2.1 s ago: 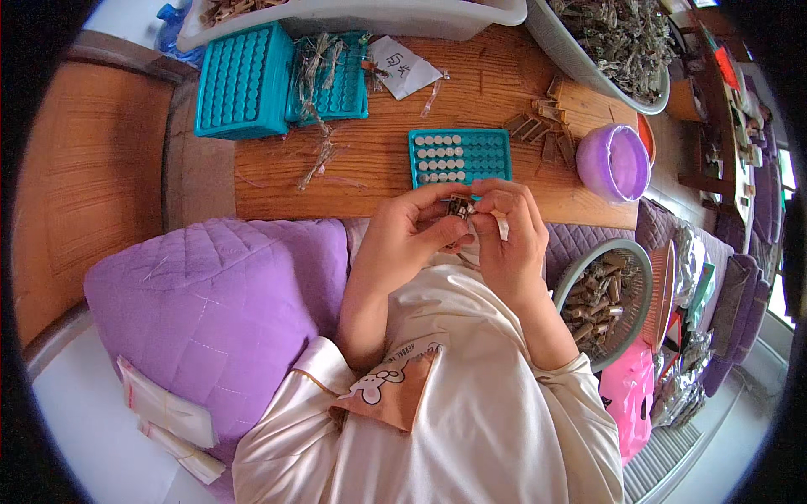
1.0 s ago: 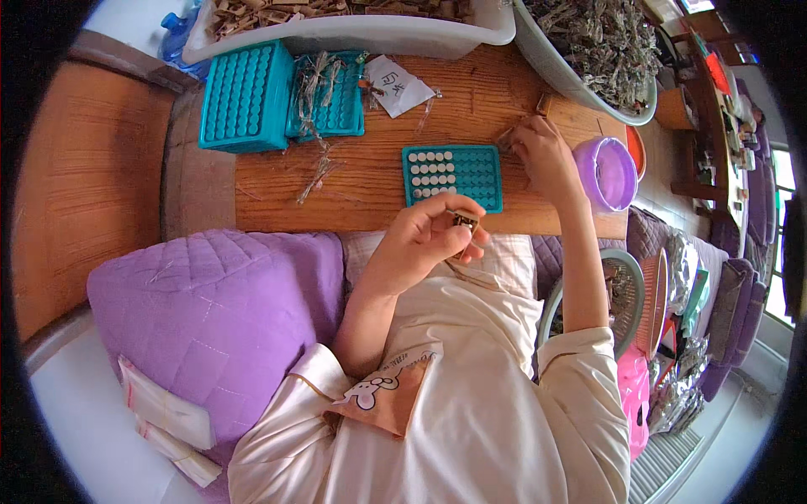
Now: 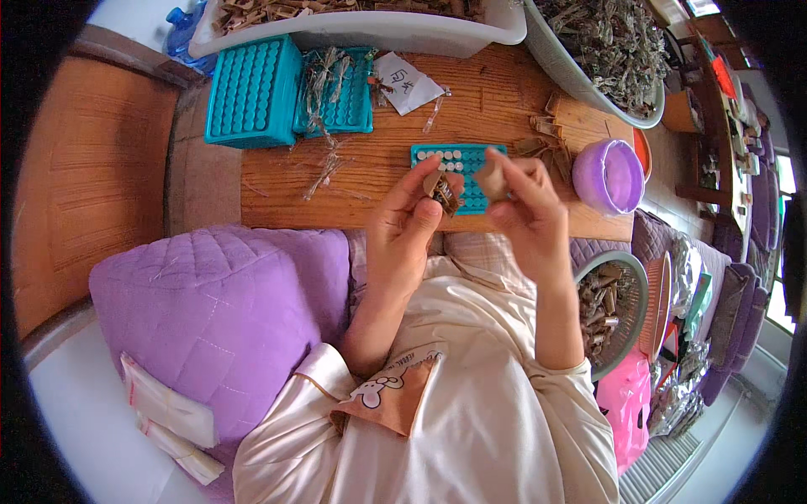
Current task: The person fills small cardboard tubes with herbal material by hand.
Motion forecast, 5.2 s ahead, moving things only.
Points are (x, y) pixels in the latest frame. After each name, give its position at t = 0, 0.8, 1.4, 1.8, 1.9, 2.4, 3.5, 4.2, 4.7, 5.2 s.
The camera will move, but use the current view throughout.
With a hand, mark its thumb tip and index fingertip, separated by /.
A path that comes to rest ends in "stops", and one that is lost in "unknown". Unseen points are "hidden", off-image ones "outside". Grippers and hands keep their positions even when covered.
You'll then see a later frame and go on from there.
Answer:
brown cork-shaped casing half: (440, 192) (444, 191) (455, 199) (444, 223) (446, 223) (425, 200) (466, 207) (481, 224) (483, 225) (491, 236)
brown cork-shaped casing half: (492, 180) (463, 196) (468, 202) (446, 215) (448, 214) (433, 198) (470, 205) (486, 225) (488, 225) (496, 237)
LED wire string with battery holder: (445, 193) (450, 192) (427, 175) (439, 178) (460, 184) (476, 201) (476, 260) (474, 279) (471, 278) (462, 280)
small clear plastic tab: hidden hidden hidden hidden hidden hidden hidden (516, 187) (500, 196) (508, 215)
left hand: (436, 201)/(437, 162) (448, 204)/(446, 169) (462, 218)/(459, 176) (457, 237)/(467, 207) (452, 234)/(468, 209) (403, 193)/(448, 175) (433, 191)/(471, 183) (454, 200)/(493, 200) (462, 203)/(493, 201) (478, 217)/(502, 202)
right hand: (492, 206)/(493, 156) (462, 217)/(473, 196) (467, 225)/(479, 205) (441, 251)/(445, 212) (440, 250)/(447, 208) (617, 169)/(617, 162) (602, 177)/(594, 157) (526, 187)/(516, 176) (510, 195)/(508, 185) (522, 206)/(521, 206)

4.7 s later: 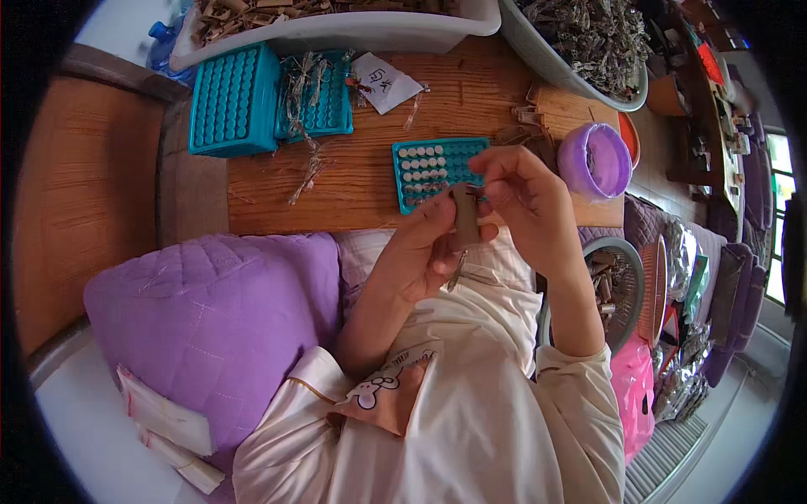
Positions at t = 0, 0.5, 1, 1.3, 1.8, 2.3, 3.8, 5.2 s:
brown cork-shaped casing half: (464, 217) (473, 228) (474, 234) (480, 243) (477, 241) (489, 248) (537, 278) hidden
brown cork-shaped casing half: (469, 217) (478, 227) (479, 233) (485, 243) (482, 241) (494, 248) (541, 279) hidden
LED wire string with battery holder: (455, 271) (446, 273) (444, 278) (445, 286) (440, 284) hidden hidden hidden
small clear plastic tab: (478, 186) (487, 205) (492, 213) (500, 220) (492, 226) hidden hidden hidden
left hand: (440, 196)/(474, 193) (456, 209)/(482, 192) (457, 216)/(486, 198) (467, 232)/(494, 204) (469, 228)/(493, 203) (486, 233)/(501, 211) (547, 289)/(523, 266) (384, 15)/(387, 26)
right hand: (489, 184)/(486, 175) (501, 195)/(500, 195) (507, 206)/(506, 206) (512, 214)/(512, 214) (497, 224)/(502, 223) (507, 228)/(512, 229) (542, 280)/(538, 252) (596, 2)/outside

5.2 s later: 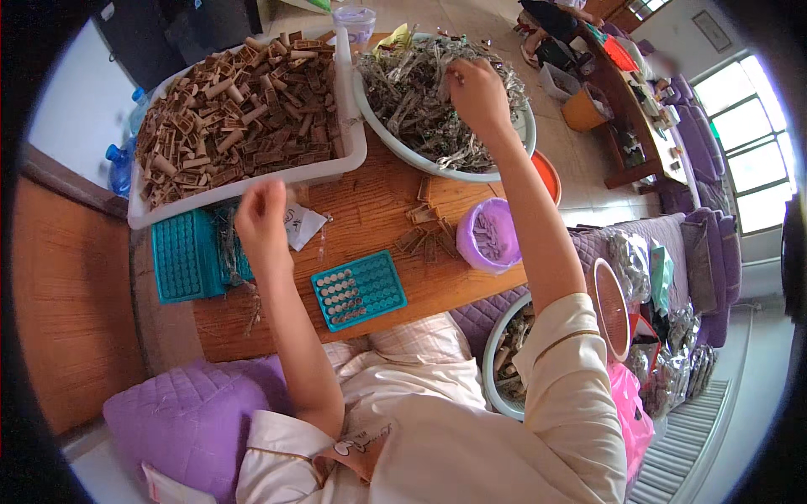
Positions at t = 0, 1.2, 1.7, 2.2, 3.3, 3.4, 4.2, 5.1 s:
brown cork-shaped casing half: hidden hidden (331, 304) (327, 302) hidden hidden hidden (372, 402)
left hand: (270, 179)/(277, 184) (341, 296)/(343, 296) (344, 293)/(346, 296) (342, 290)/(344, 293) outside outside outside (403, 417)/(416, 418)
right hand: (459, 76)/(454, 69) (517, 58)/(515, 61) (537, 51)/(527, 47) (524, 47)/(516, 42) (389, 44)/(390, 31) (381, 49)/(383, 37) unknown

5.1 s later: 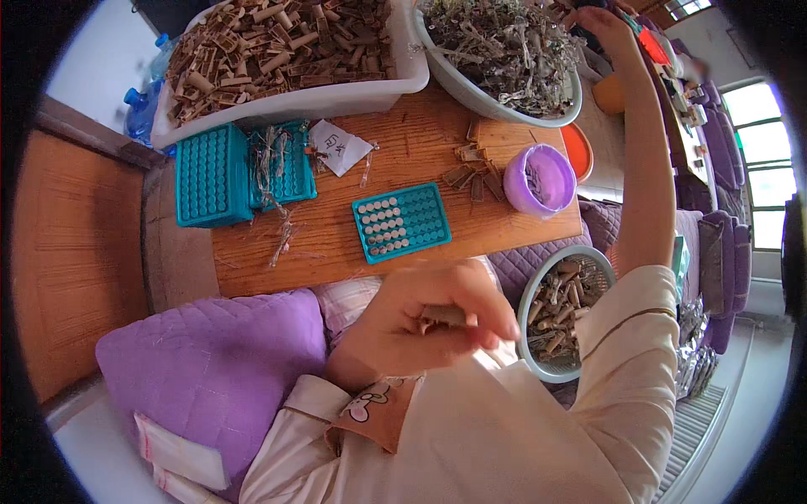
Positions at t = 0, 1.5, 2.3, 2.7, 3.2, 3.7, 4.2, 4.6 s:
brown cork-shaped casing half: (441, 316) (364, 269) (371, 257) (382, 252) (374, 232) (372, 227) (340, 225) (348, 246)
LED wire string with battery holder: (565, 25) (404, 257) (386, 261) (391, 258) (367, 228) (368, 225) (335, 219) (346, 238)
left hand: (477, 336)/(498, 331) (406, 263)/(393, 243) (394, 295)/(369, 236) (398, 281)/(383, 233) (358, 234)/(365, 206) (364, 230)/(366, 204) (333, 224)/(326, 195) (347, 243)/(346, 221)
right hand: (581, 16)/(584, 21) (419, 260)/(417, 238) (400, 266)/(404, 258) (402, 267)/(404, 258) (404, 253)/(403, 224) (399, 239)/(396, 198) (399, 190)/(396, 177) (392, 202)/(391, 194)

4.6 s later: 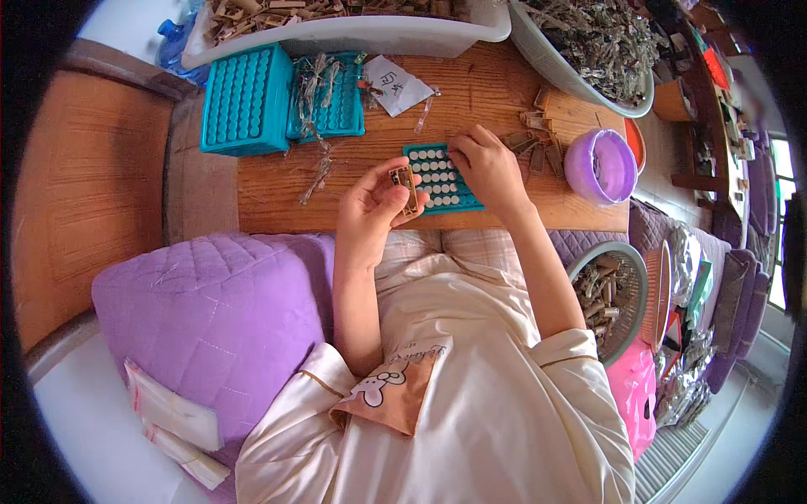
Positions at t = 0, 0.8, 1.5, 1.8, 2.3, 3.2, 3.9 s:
brown cork-shaped casing half: (403, 190) (396, 199) (413, 212) (399, 206) (411, 206) (466, 248) (424, 221)
LED wire string with battery holder: (402, 181) (396, 188) (410, 197) (399, 196) (410, 196) (467, 244) (424, 214)
left hand: (404, 187)/(405, 163) (397, 191)/(405, 171) (419, 205)/(428, 183) (399, 200)/(412, 181) (413, 201)/(420, 181) (465, 261)/(478, 233) (428, 219)/(438, 199)
right hand: (455, 154)/(455, 146) (456, 160)/(452, 144) (434, 196)/(428, 181) (464, 166)/(464, 147) (464, 181)/(460, 172) (470, 257)/(453, 209) (533, 147)/(526, 136)

